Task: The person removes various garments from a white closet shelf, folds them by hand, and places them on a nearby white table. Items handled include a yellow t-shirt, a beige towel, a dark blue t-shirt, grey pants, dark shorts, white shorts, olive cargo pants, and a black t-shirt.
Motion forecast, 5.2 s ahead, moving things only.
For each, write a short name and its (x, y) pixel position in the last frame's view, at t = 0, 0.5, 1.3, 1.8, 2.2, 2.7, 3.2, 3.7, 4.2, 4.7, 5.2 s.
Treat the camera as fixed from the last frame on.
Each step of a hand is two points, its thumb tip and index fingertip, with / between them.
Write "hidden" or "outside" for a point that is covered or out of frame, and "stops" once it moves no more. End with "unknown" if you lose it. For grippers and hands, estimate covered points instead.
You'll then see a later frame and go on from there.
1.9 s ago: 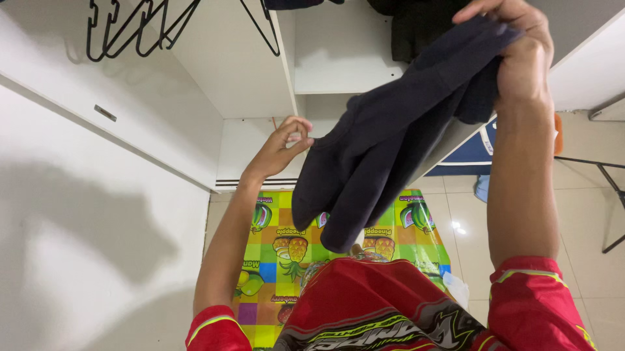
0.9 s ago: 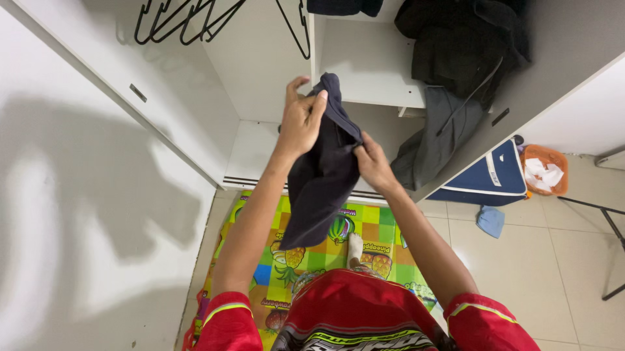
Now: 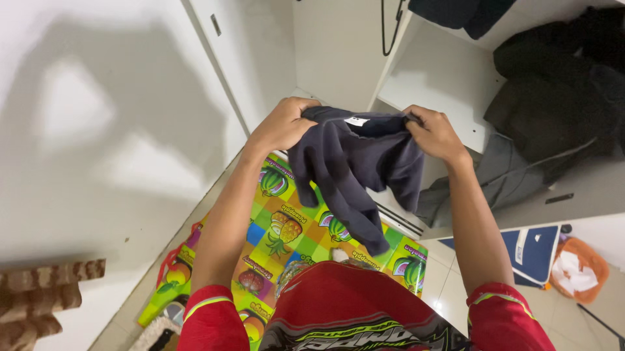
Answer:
dark blue t-shirt: (353, 164) (304, 144) (59, 284) outside outside outside outside outside outside outside outside
left hand: (318, 121)/(325, 111) (242, 140)/(228, 144) (62, 229)/outside outside outside outside outside outside outside outside outside
right hand: (411, 124)/(404, 121) (351, 96)/(352, 96) (175, 285)/(132, 249) outside outside outside outside outside outside outside outside

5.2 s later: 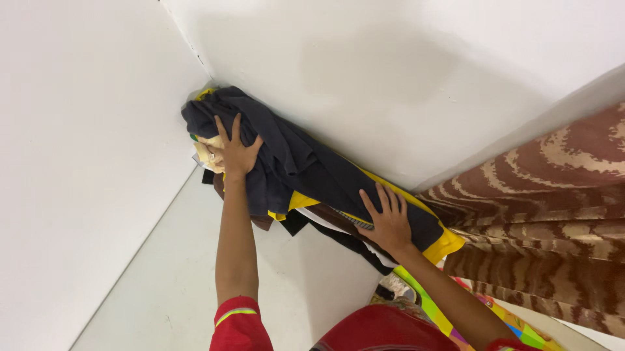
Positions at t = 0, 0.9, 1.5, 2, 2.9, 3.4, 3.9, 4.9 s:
dark blue t-shirt: (308, 166) (316, 173) (325, 192) (325, 192) hidden hidden hidden hidden
left hand: (264, 135)/(239, 114) (262, 158)/(251, 141) (478, 291)/(499, 270) outside outside outside outside outside
right hand: (357, 226)/(362, 190) (367, 237)/(371, 203) (524, 348)/(542, 324) outside outside outside outside outside

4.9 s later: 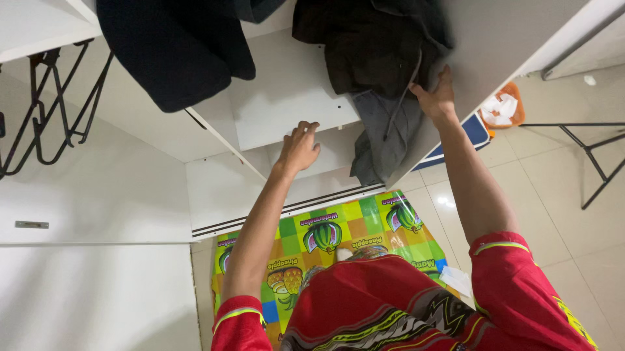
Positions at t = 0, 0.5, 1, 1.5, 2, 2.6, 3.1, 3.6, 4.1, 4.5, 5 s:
grey pants: (386, 132) (386, 132) (386, 132) (378, 102) (372, 105) (370, 102) (329, 111) (313, 122) (310, 130) (308, 133) (290, 134)
dark olive cargo pants: (366, 54) (329, 53) (315, 66) (294, 73) (285, 80) (290, 86) (268, 93) (283, 84) (297, 75) stops
dark navy shorts: hidden outside outside outside outside outside outside (351, 29) (345, 54) (393, 54) (390, 62)
left hand: (317, 146)/(315, 123) (366, 108)/(329, 69) (287, 82)/(274, 72) (249, 87)/(245, 83) (264, 114)/(231, 103) (276, 107)/(247, 100) (297, 101)/(265, 74) (265, 84)/(249, 72) (287, 124)/(270, 105) (257, 99)/(240, 92) (260, 100)/(249, 95)
right hand: (412, 86)/(445, 65) (343, 86)/(346, 71) (360, 98)/(374, 53) (373, 100)/(387, 57) (372, 97)/(393, 62) (371, 33)/(373, 29) (334, 59)/(355, 34) (328, 73)/(330, 41) (303, 78)/(300, 53) (392, 35)/(419, 11) (293, 133)/(304, 124)

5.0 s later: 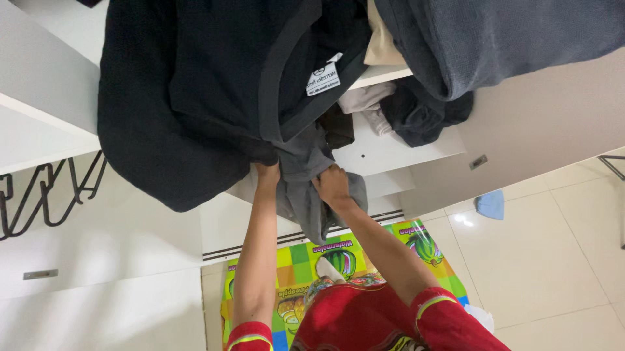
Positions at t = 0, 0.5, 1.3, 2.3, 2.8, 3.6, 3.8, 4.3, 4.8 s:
grey pants: (308, 180) (335, 165) (305, 245) outside outside outside outside outside outside
left hand: (277, 145)/(265, 138) (289, 155)/(261, 148) (322, 241)/(319, 229) outside outside unknown
right hand: (312, 181)/(323, 171) (369, 146)/(360, 131) (319, 274)/(307, 204) outside outside outside outside outside outside

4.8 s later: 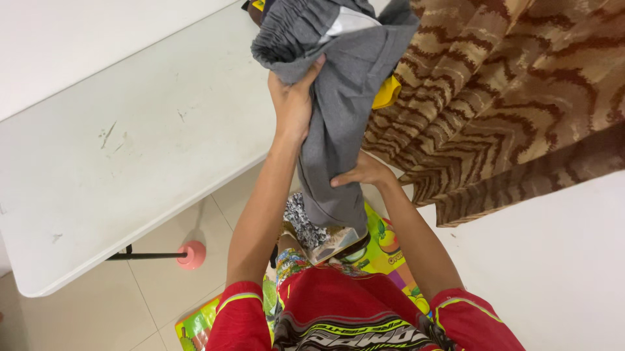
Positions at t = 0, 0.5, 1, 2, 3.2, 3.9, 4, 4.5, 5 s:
grey pants: (340, 102) (291, 78) (248, 32) (254, 52) (265, 43) stops
left hand: (321, 60)/(309, 45) outside outside (247, 42)/(224, 16) (250, 28)/(242, 11) (263, 33)/(251, 23) (264, 36)/(251, 25) (249, 35)/(237, 21) (311, 111)/(315, 93)
right hand: (334, 185)/(328, 145) (319, 183)/(318, 157) (304, 150)/(301, 133) (289, 104)/(295, 80) (310, 120)/(329, 102) (293, 88)/(307, 66) (297, 93)/(309, 70) (311, 103)/(323, 83) (339, 139)/(358, 122)

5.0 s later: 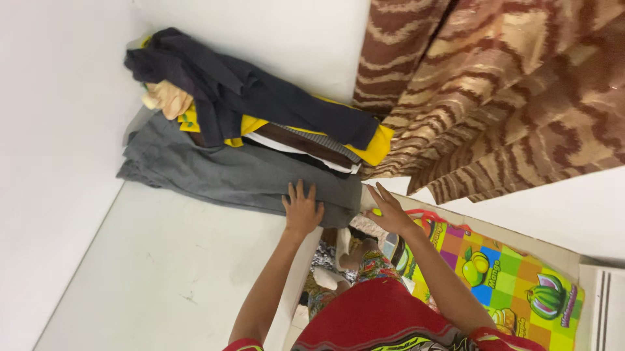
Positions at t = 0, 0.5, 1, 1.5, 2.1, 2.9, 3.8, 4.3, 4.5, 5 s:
left hand: (321, 206)/(311, 185) (390, 206)/(391, 184) (508, 266)/(514, 248) outside outside outside outside outside outside outside
right hand: (365, 214)/(369, 184) (472, 239)/(484, 219) outside outside outside outside outside outside outside outside

